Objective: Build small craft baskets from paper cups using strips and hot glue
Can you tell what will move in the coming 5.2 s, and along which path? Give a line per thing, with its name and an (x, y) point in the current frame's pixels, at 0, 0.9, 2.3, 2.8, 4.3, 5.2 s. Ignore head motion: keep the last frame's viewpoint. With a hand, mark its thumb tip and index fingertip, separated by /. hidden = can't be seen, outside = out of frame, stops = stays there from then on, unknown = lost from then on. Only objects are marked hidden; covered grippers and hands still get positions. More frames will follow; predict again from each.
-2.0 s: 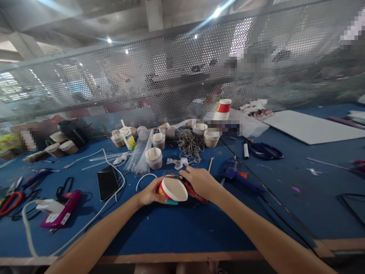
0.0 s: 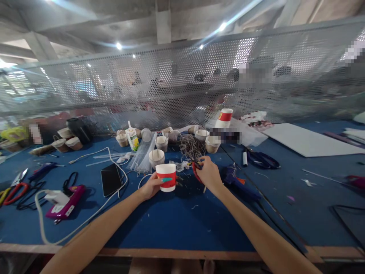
scissors with red and yellow handles: (197, 170) (197, 176) stops
blue hot glue gun: (238, 183) (238, 183) hidden (238, 174) (197, 176) (197, 175)
left hand: (184, 179)/(191, 170) (193, 185)/(185, 164) (190, 181)/(185, 162) (193, 183)/(186, 165) (194, 186)/(187, 168) (194, 186)/(186, 168)
right hand: (214, 163)/(217, 157) (220, 169)/(228, 161) (240, 160)/(252, 158) (262, 177)/(261, 175) (206, 181)/(208, 181) (207, 182)/(215, 185)

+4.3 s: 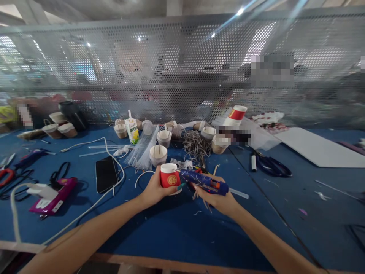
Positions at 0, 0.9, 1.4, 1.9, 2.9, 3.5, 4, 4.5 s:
blue hot glue gun: (204, 182) (205, 181) (205, 180) (206, 179) (248, 188) (240, 199) stops
right hand: (211, 184)/(212, 184) (212, 185)/(220, 189) (212, 183)/(219, 186) (213, 181)/(218, 185) (248, 169)/(246, 165) (209, 147)/(205, 146) (220, 135)/(216, 137) (216, 137)/(214, 140)

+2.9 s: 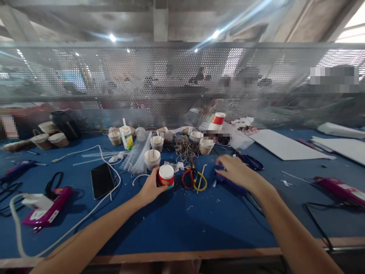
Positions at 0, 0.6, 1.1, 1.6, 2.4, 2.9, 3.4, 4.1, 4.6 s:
strand of brown twine: hidden hidden hidden hidden hidden (184, 140) (183, 139) (179, 153) (171, 175)
right hand: (233, 167)/(231, 164) (199, 150)/(195, 149) (207, 139)/(204, 140) (204, 140)/(202, 143) (215, 149)/(216, 149) (203, 142)/(199, 135) (228, 134)/(214, 152) (205, 151)/(204, 167) (195, 168)/(200, 180)

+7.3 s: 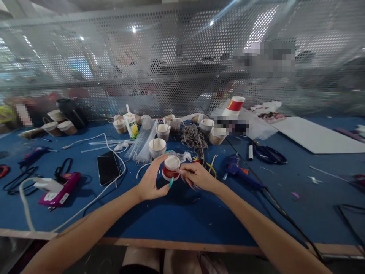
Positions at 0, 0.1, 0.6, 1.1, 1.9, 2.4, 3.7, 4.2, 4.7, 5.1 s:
left hand: (188, 182)/(188, 156) (188, 182)/(189, 158) (187, 178)/(189, 159) (186, 177)/(189, 159) (185, 175)/(188, 159) (185, 176)/(189, 159) (188, 177)/(189, 160) stops
right hand: (197, 169)/(201, 178) (196, 169)/(201, 179) (197, 167)/(203, 179) (196, 167)/(201, 178) (199, 167)/(203, 175) (199, 167)/(204, 173) (201, 177)/(202, 174) stops

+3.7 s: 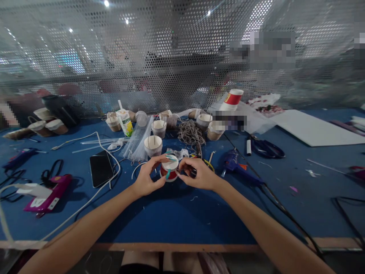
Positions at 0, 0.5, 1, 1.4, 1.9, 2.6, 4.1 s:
left hand: (185, 175)/(185, 157) (185, 176)/(185, 158) (185, 177)/(185, 158) (186, 176)/(185, 158) (183, 177)/(185, 157) (182, 175)/(185, 157) (191, 178)/(181, 151)
right hand: (198, 175)/(199, 171) (198, 175)/(199, 171) (198, 175)/(199, 171) (197, 176)/(199, 171) (199, 175)/(200, 171) (199, 173)/(200, 170) (203, 160)/(202, 167)

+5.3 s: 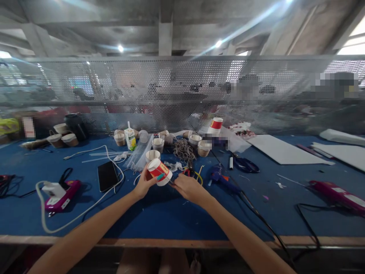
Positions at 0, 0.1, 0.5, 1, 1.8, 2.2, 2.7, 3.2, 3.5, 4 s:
red and white paper cup: (160, 172) (160, 172) (161, 174) (163, 175) (168, 174) (168, 173) (167, 176) (165, 176) (166, 173) (165, 173)
blue hot glue gun: (224, 180) (224, 180) (224, 180) (224, 180) (226, 171) (201, 161) (199, 171) (198, 172) (197, 174) (192, 185)
left hand: (177, 175)/(174, 162) (178, 175)/(174, 162) (180, 177)/(177, 163) (181, 180)/(178, 164) (186, 181)/(186, 163) (184, 179)/(183, 161) (182, 180)/(183, 166) (181, 178)/(184, 169) (181, 176)/(181, 163) (185, 178)/(182, 164)
right hand: (191, 183)/(194, 187) (186, 190)/(191, 193) (182, 189)/(187, 189) (202, 176)/(198, 170) (233, 170)/(233, 173) (206, 163)/(216, 180) (202, 171)/(209, 184) (203, 173)/(207, 185) (200, 175)/(209, 186) (197, 181)/(200, 188)

